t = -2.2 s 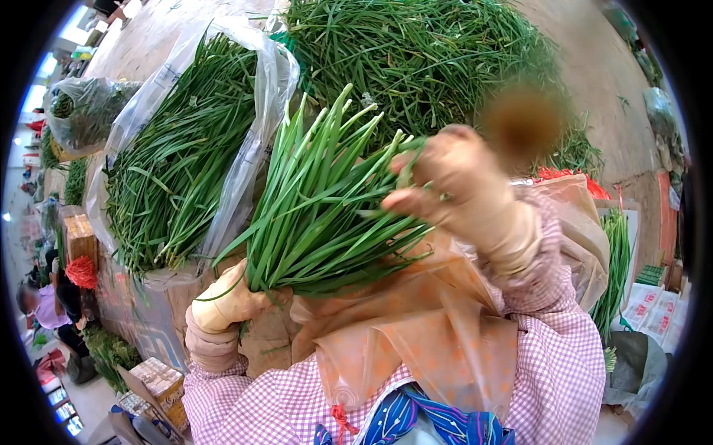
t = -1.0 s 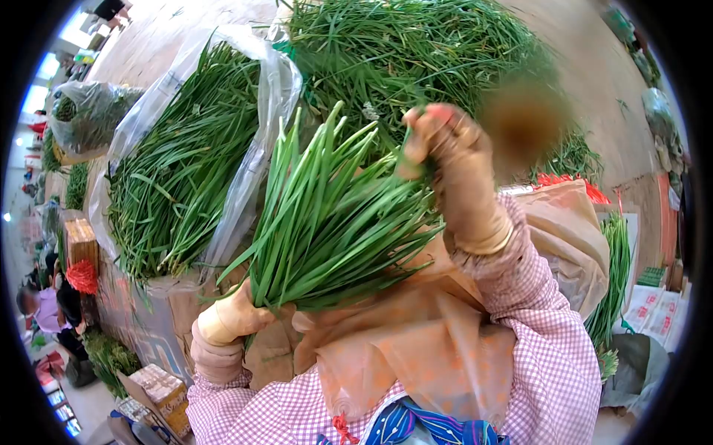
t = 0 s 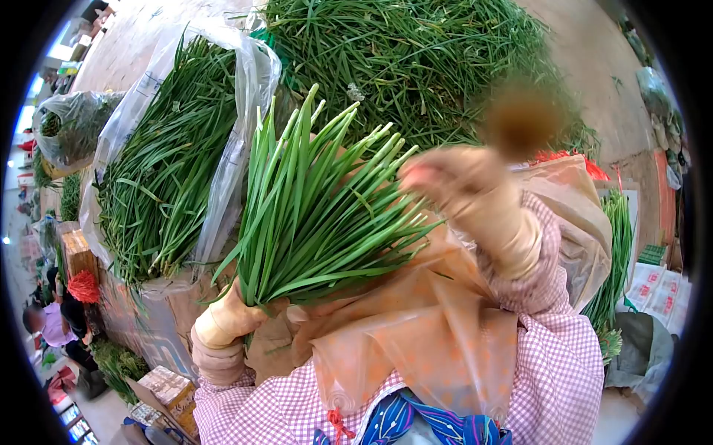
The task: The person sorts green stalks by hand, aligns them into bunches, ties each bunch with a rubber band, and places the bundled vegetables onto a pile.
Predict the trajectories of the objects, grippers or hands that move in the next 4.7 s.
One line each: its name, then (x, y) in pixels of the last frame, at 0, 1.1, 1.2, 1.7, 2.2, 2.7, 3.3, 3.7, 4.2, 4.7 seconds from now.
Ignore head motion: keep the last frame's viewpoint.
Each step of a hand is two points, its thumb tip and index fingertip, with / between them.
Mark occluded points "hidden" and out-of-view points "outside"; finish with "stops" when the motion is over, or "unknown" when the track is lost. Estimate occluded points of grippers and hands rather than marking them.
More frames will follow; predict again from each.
bunch of green chives: (314, 217) (329, 99) (347, 42) (366, 239) (382, 257) (446, 273) (420, 283) (410, 293) (407, 301) (379, 306)
left hand: (282, 300)/(290, 285) (292, 175)/(287, 190) (316, 108)/(308, 122) (310, 316)/(300, 260) (247, 318)/(229, 241) (459, 271)/(452, 210) (459, 275)/(459, 236) (449, 286)/(449, 236) (446, 290)/(455, 232) (433, 279)/(417, 211)
right hand: (406, 179)/(409, 172) (461, 255)/(443, 241) (452, 243)/(424, 239) (426, 141)/(360, 142) (427, 138)/(381, 148) (514, 154)/(447, 160) (546, 161)/(493, 136) (547, 156)/(499, 131) (486, 264)/(474, 196) (402, 228)/(399, 173)

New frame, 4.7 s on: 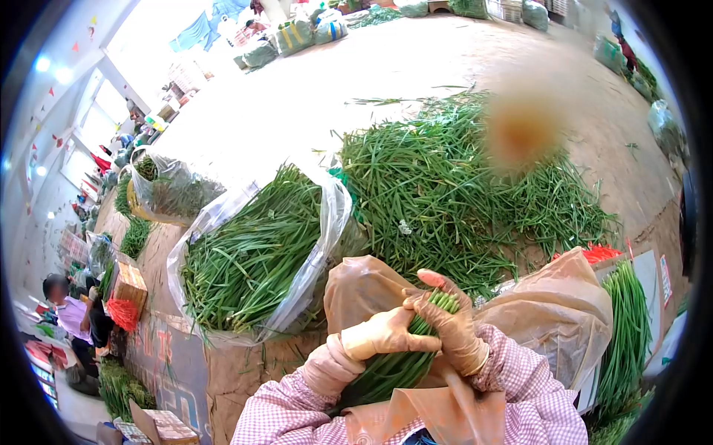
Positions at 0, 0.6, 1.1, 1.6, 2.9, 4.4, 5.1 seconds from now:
bunch of green chives: (401, 358) (539, 244) (532, 299) (634, 289) (645, 323) (638, 320) (638, 317)
red plastic tie string: hidden hidden (637, 252) (637, 252) (637, 252) (637, 252) (609, 322)
left hand: (438, 341)/(433, 302) (444, 288)/(438, 221) (537, 300)/(530, 224) (638, 274)/(629, 242) (622, 299)/(643, 289) (608, 307)/(639, 297) unknown
right hand: (417, 304)/(419, 275) (573, 209)/(584, 186) (526, 259)/(543, 216) (598, 315)/(601, 279) (608, 324)/(637, 298) (623, 344)/(625, 340) (597, 341)/(600, 328)

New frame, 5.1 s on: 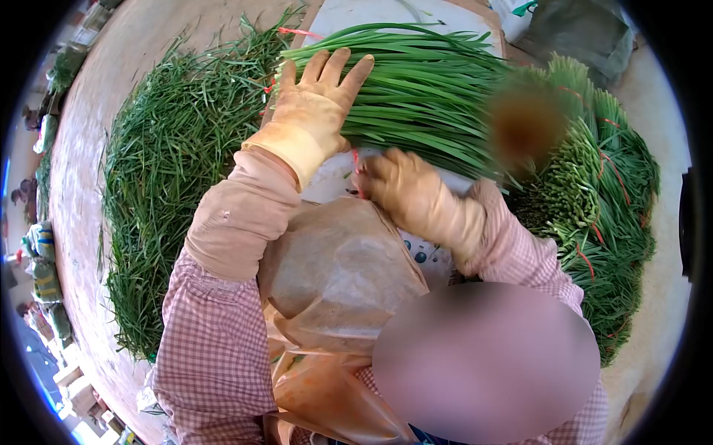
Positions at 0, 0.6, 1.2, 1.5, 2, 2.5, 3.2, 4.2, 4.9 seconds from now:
bunch of green chives: (398, 88) (391, 88) (382, 56) (374, 79) (365, 141) (370, 126) (348, 153) (377, 150) (344, 164)
red plastic tie string: (356, 169) (348, 161) (359, 89) (373, 128) (331, 201) (342, 216) (303, 164) (346, 97) (388, 86)
right hand: (379, 198)/(360, 183) (362, 185)/(360, 179) (360, 93)/(361, 90) outside/(351, 3) (364, 100)/(366, 98) (368, 43)/(379, 45) (358, 67)/(355, 59) (346, 94)/(338, 89) (357, 87)/(350, 75)

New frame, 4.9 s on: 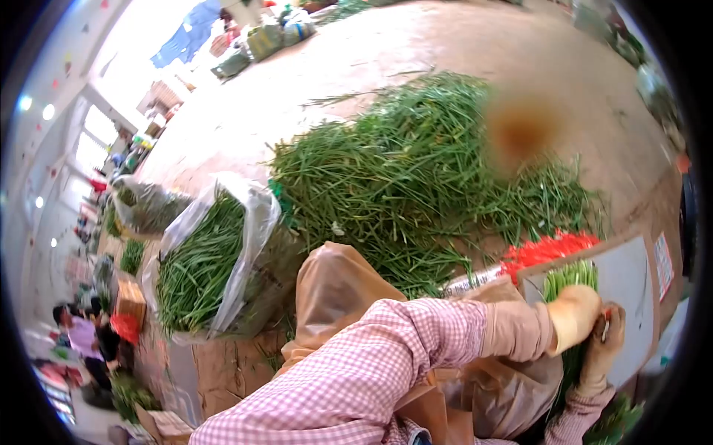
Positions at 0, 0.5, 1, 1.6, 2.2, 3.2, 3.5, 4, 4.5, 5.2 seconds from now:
bunch of green chives: (573, 328) (581, 347) (602, 317) (605, 332) (619, 341) (599, 348) (602, 361) (599, 347) (426, 265) (369, 265)
red plastic tie string: (605, 328) (602, 308) (576, 346) hidden hidden (555, 359) (562, 373) (561, 316) (374, 196) (315, 248)
left hand: (588, 316)/(581, 318) (586, 335)/(598, 306) (574, 324)/(602, 273) (586, 355)/(596, 316) (576, 364)/(612, 284) (543, 357)/(595, 304) (541, 359)/(600, 309) (488, 307)/(512, 256) (320, 252)/(389, 209) (283, 213)/(328, 200)
right hand: (604, 313)/(608, 307) (625, 291)/(622, 294) (560, 390)/(550, 396) (564, 352)/(567, 345) (583, 349)/(582, 348) (556, 401)/(534, 411) (576, 414)/(576, 406) (578, 320)/(590, 285) (358, 251)/(371, 208) (386, 357)/(388, 354)

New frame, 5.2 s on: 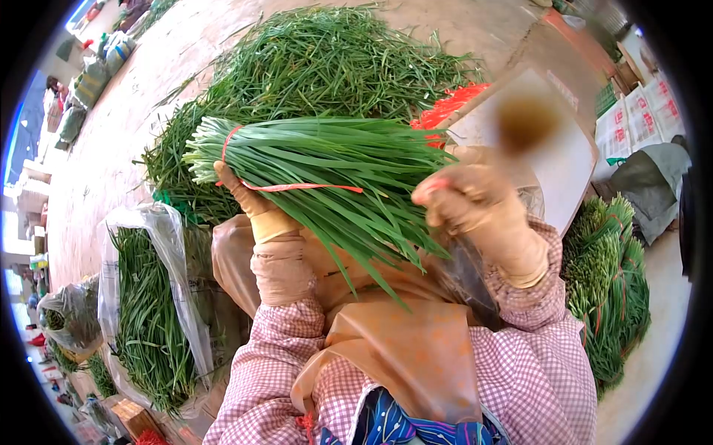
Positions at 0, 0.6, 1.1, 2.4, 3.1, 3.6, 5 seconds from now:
bunch of green chives: (323, 167) (302, 173) (308, 185) (384, 182) (363, 202) (279, 267) (229, 298)
red plastic tie string: (262, 186) (269, 193) (298, 179) (360, 217) (347, 235) (293, 316) (275, 390)
left hand: (213, 168)/(248, 135) (217, 167)/(256, 131) (285, 154)/(278, 135) (413, 200)/(382, 170) (326, 198)/(357, 163) (333, 315)/(288, 256) (176, 337)/(173, 278)
right hand: (427, 194)/(420, 198) (472, 161)/(461, 160) (328, 205)/(331, 188) (255, 274)/(278, 274) (356, 212)/(369, 191) (279, 303)/(265, 292) (220, 318)/(212, 316)

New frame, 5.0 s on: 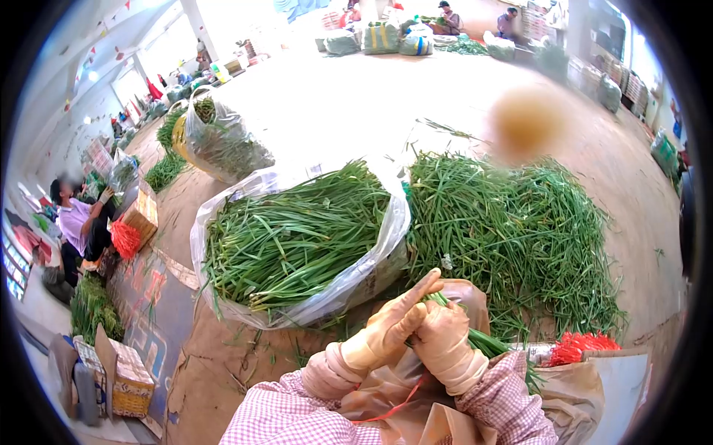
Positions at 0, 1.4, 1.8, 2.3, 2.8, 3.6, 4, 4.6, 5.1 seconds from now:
bunch of green chives: (462, 332) (479, 339) (477, 337) (481, 354) (479, 345) (473, 352) (460, 325) (476, 331) (468, 339)
red plastic tie string: (399, 407) (402, 407) (408, 404) (413, 405) (428, 388) (380, 418) (397, 405) (420, 384) (405, 391)
left hand: (421, 313)/(434, 273) (483, 329)/(487, 309) (468, 322)/(470, 305) (478, 344)/(486, 318) (475, 337)/(454, 270) (425, 387)/(448, 324) (417, 355)/(451, 298) (430, 363)/(464, 305) (414, 372)/(447, 303)
right hand: (412, 326)/(412, 320) (494, 374)/(492, 354) (585, 338)/(589, 329) (487, 333)/(491, 313) (490, 338)/(493, 331) (503, 363)/(516, 330) (497, 336)/(495, 331) (503, 363)/(522, 324) (491, 372)/(507, 334)

